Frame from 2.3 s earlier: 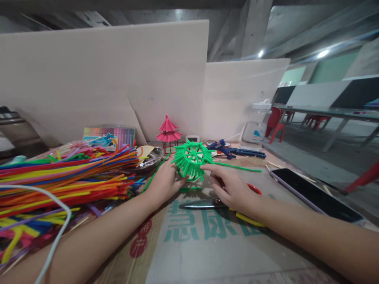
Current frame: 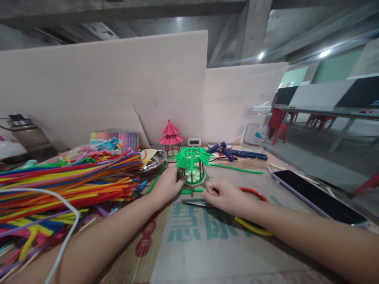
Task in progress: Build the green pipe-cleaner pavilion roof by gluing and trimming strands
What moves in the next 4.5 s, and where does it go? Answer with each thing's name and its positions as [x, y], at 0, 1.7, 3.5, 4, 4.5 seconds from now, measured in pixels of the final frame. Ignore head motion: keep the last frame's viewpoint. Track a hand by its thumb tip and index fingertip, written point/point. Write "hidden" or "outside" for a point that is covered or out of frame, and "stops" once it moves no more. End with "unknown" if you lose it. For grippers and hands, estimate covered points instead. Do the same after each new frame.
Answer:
blue hot glue gun: [222, 150] [238, 143] [230, 179] stops
right hand: [204, 195]/[218, 195] [229, 148]/[228, 149] [223, 184]/[222, 180] stops

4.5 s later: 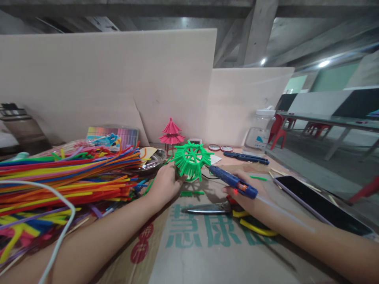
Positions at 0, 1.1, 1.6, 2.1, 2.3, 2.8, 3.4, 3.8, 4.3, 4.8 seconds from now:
right hand: [225, 187]/[224, 183] [224, 186]/[224, 180] [224, 189]/[222, 181] [223, 191]/[221, 183] [224, 188]/[224, 183] [227, 186]/[229, 176] [225, 186]/[226, 179] [225, 186]/[224, 181] [224, 186]/[222, 178] [223, 186]/[222, 178]

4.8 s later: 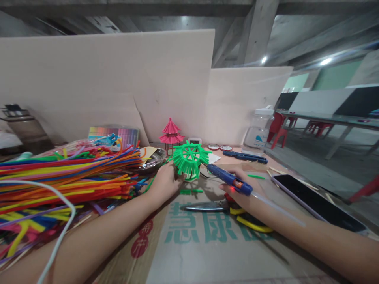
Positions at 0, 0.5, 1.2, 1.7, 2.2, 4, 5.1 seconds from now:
blue hot glue gun: [230, 180] [231, 181] [230, 180] [229, 180] [236, 178] [219, 150] [219, 150]
short green pipe-cleaner piece: [197, 191] [197, 191] [197, 191] [197, 191] [197, 191] [207, 162] hidden
right hand: [221, 184]/[220, 177] [222, 185]/[221, 179] [221, 186]/[220, 178] [221, 185]/[220, 178] [223, 183]/[227, 176] [212, 162]/[212, 162] [210, 170]/[215, 176]

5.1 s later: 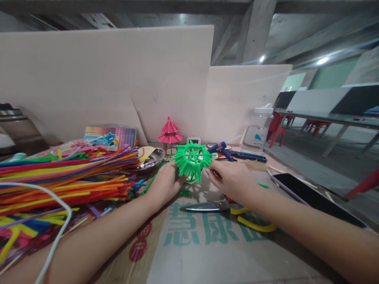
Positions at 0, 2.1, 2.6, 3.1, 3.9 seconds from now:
right hand: [210, 170]/[215, 176] [202, 180]/[199, 179] [196, 183]/[194, 184] [204, 208]/[204, 212] [218, 155]/[211, 158]

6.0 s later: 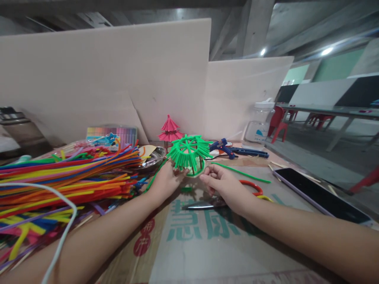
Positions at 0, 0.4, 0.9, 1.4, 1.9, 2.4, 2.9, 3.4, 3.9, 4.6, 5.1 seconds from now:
green pipe-cleaner pavilion: [189, 155] [192, 156] [187, 155] [187, 154] [187, 154] [186, 155] [187, 155] [188, 155] [190, 156] [198, 162] [192, 158]
left hand: [191, 169]/[189, 162] [190, 171]/[185, 169] [187, 167]/[185, 161] [187, 167]/[184, 161] [188, 166]/[186, 162] [188, 167]/[186, 162] [187, 167]/[185, 160] [189, 168]/[186, 160] [189, 170]/[186, 160] [195, 176]/[192, 169] [190, 171]/[186, 169]
right hand: [198, 175]/[205, 178] [195, 178]/[198, 184] [195, 191]/[196, 198] [220, 164]/[223, 169] [223, 161]/[221, 165] [224, 160]/[219, 154] [221, 156]/[225, 158] [216, 158]/[221, 163] [212, 160]/[213, 163] [212, 161]/[216, 166] [226, 144]/[226, 148]

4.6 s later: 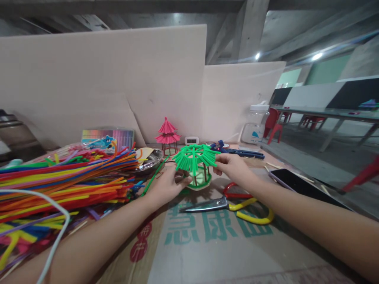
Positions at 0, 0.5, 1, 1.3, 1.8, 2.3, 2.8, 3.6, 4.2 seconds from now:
green pipe-cleaner pavilion: [195, 165] [190, 161] [194, 163] [195, 162] [195, 162] [189, 160] [186, 156] stops
right hand: [209, 164]/[213, 168] [223, 146]/[222, 150] [211, 162]/[212, 168] [211, 162]/[216, 170] [207, 179]/[202, 170] [206, 175]/[205, 178] [206, 170]/[204, 169] [206, 163]/[209, 170] [204, 176]/[205, 178]

